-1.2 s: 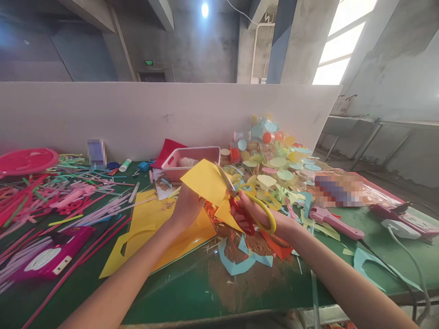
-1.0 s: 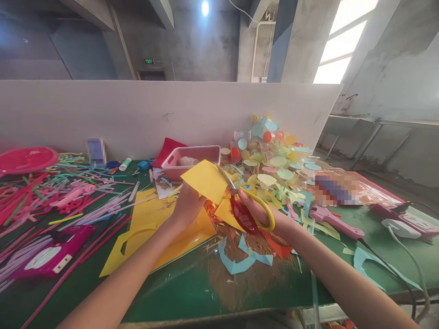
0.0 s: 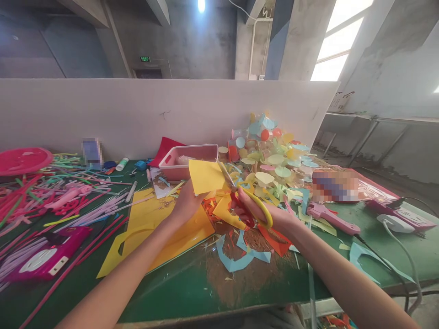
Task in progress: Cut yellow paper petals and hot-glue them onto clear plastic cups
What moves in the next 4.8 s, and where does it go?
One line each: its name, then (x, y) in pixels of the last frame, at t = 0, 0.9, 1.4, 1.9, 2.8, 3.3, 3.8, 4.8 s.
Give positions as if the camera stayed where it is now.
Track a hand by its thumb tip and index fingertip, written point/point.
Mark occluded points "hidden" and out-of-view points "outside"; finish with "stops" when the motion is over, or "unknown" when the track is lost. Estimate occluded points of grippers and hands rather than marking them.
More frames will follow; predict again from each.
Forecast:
square yellow paper offcut with round hole: hidden hidden hidden hidden hidden (229, 170) (224, 184) (216, 190)
left hand: (212, 187)/(208, 179) (215, 188)/(217, 183) (212, 185)/(209, 177) (207, 182)/(207, 167) (209, 182)/(204, 167) (208, 182)/(205, 167) stops
right hand: (235, 192)/(246, 210) (237, 190)/(246, 214) (237, 193)/(251, 214) (238, 190)/(249, 213) (240, 189)/(249, 213) (239, 192)/(254, 213) (239, 187)/(252, 212) (242, 189)/(245, 214)

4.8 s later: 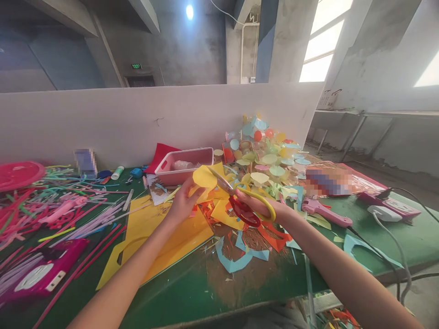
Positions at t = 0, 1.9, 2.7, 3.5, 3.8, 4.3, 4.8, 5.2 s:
clear plastic cup with yellow paper top: (204, 180) (204, 183) (195, 182) (198, 187) (200, 187) (202, 183) stops
square yellow paper offcut with round hole: (211, 194) (219, 200) (214, 214) stops
left hand: (205, 187)/(203, 174) (209, 190)/(202, 180) (205, 187)/(188, 180) (209, 192)/(192, 185) (209, 192)/(193, 185) (206, 191)/(195, 183) (207, 192)/(196, 184) (206, 191)/(192, 183)
right hand: (237, 190)/(242, 215) (236, 193)/(248, 218) (233, 195)/(243, 217) (231, 196)/(238, 224) (229, 197)/(245, 222) (232, 194)/(241, 217) (231, 196)/(243, 225) (232, 191)/(241, 217)

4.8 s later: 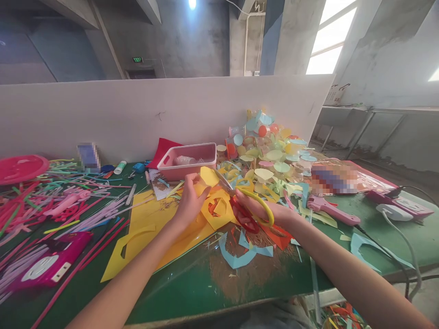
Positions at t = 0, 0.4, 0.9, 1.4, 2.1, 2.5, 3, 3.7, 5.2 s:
clear plastic cup with yellow paper top: (207, 178) (206, 178) (205, 176) (203, 176) (204, 177) (204, 176) (202, 176) (206, 184) (284, 117)
left hand: (210, 188)/(199, 180) (209, 187)/(195, 178) (208, 185)/(197, 179) (206, 185)/(194, 177) (208, 185)/(195, 179) (207, 185)/(195, 179) (207, 184)/(203, 177) (211, 193)/(204, 189) (289, 118)/(280, 116)
right hand: (235, 191)/(248, 221) (237, 187)/(246, 213) (233, 191)/(248, 222) (236, 188)/(249, 219) (234, 193)/(247, 225) (233, 190)/(246, 216) (239, 185)/(246, 206) (238, 184)/(249, 205) unknown

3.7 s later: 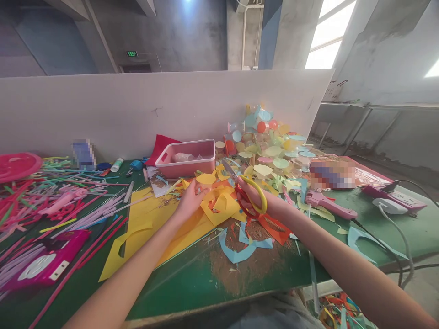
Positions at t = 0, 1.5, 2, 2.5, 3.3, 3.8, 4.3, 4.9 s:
clear plastic cup with yellow paper top: (205, 181) (283, 113) (289, 124) (283, 133) stops
long yellow paper scrap with curved cutout: (123, 249) (123, 249) (123, 249) (123, 249) (123, 249) (123, 249) (130, 244) (200, 194)
left hand: (210, 189)/(203, 186) (288, 113)/(279, 112) (294, 119)/(289, 116) (291, 100)/(286, 103) (188, 145)/(184, 148) (197, 177)/(191, 179) (138, 258)/(138, 243) (213, 210)/(205, 193)

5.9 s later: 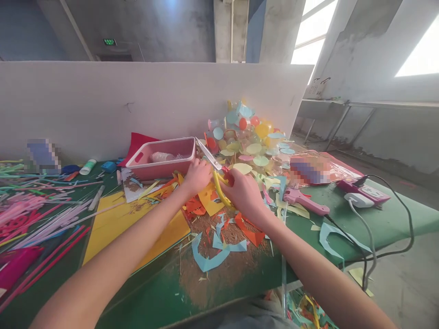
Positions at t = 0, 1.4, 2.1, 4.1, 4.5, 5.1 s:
red and yellow scissors: (221, 177) (216, 203) (215, 205) (218, 233) stops
large yellow paper sheet: (141, 230) (131, 235) (129, 240) (110, 266) (116, 224) (133, 233)
right hand: (218, 179)/(229, 186) (218, 207)/(225, 204) (215, 205)/(224, 204) (183, 235)/(178, 242) (201, 198)/(195, 201) (222, 176)/(222, 164)

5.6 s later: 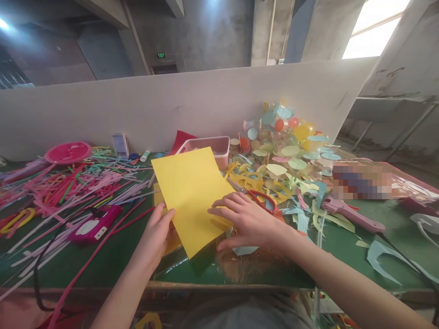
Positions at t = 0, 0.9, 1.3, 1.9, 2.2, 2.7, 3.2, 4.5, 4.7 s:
large yellow paper sheet: (195, 198) (209, 193) (208, 193) (204, 191) (206, 193) (206, 195) (206, 196) (213, 191) (211, 192)
left hand: (178, 209)/(178, 200) (196, 199)/(192, 189) (204, 194)/(200, 185) (199, 195)/(189, 183) (199, 195)/(191, 184) (199, 197)/(192, 187) (200, 197)/(193, 190) (176, 195)/(179, 195) (176, 196)/(176, 193)
right hand: (217, 251)/(209, 213) (239, 193)/(238, 200) (238, 191)/(239, 198) (231, 190)/(234, 198) (231, 188)/(240, 201) (230, 189)/(233, 202) (233, 192)/(245, 201) (236, 185)/(238, 197) (236, 185)/(239, 197)

